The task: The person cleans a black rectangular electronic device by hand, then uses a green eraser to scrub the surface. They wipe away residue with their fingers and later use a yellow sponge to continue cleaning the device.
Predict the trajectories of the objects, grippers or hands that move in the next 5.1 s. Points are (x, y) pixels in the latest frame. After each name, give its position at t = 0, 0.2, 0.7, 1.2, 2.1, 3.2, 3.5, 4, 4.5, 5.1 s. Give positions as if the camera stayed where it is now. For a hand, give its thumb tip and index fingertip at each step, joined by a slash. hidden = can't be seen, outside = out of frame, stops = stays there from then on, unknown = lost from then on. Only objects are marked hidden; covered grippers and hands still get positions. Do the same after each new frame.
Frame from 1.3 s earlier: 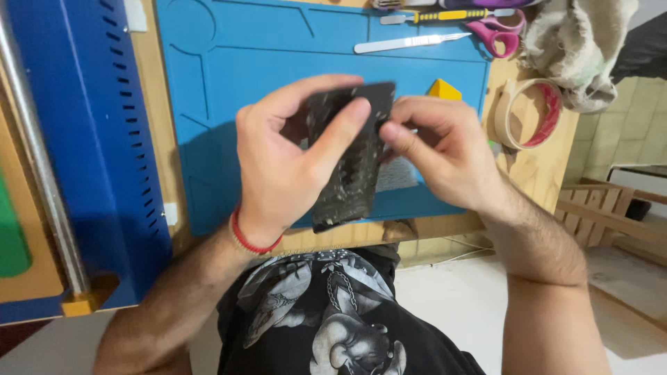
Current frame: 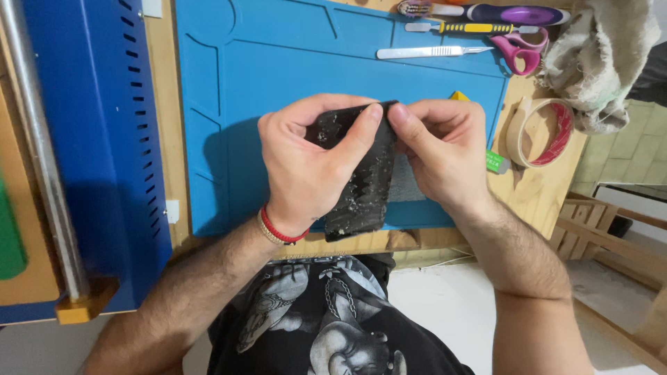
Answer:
black rectangular phone screen panel: (357, 171) (355, 170) (361, 171) (365, 166) (366, 163) (365, 161) (364, 161) (368, 162) (365, 161) (362, 160)
left hand: (375, 107)/(374, 105) (368, 100)/(366, 101) (367, 124)/(379, 121) (384, 99)/(379, 109) (364, 83)/(363, 94) stops
right hand: (395, 109)/(390, 130) (400, 125)/(382, 121) (395, 130)/(398, 126) (388, 121)/(388, 117) (380, 123)/(374, 120) (381, 121)/(378, 115) (383, 122)/(379, 116) (380, 132)/(366, 114) (390, 131)/(372, 114) (387, 140)/(372, 112)

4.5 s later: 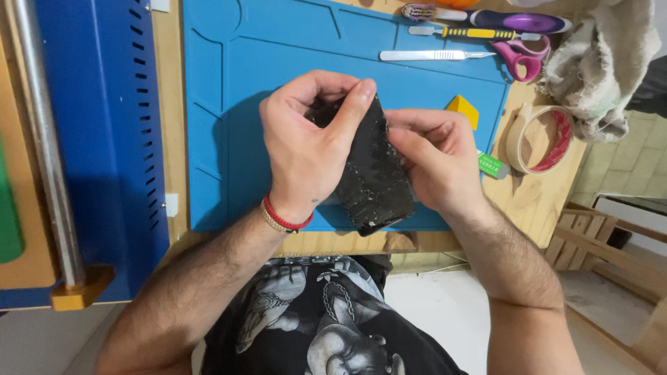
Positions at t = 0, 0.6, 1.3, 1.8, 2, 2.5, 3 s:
right hand: (392, 133)/(375, 116) (389, 142)/(375, 114) (386, 142)/(377, 114) (381, 144)/(370, 111) (372, 134)/(364, 116) (372, 145)/(367, 114) (362, 144)/(362, 113)

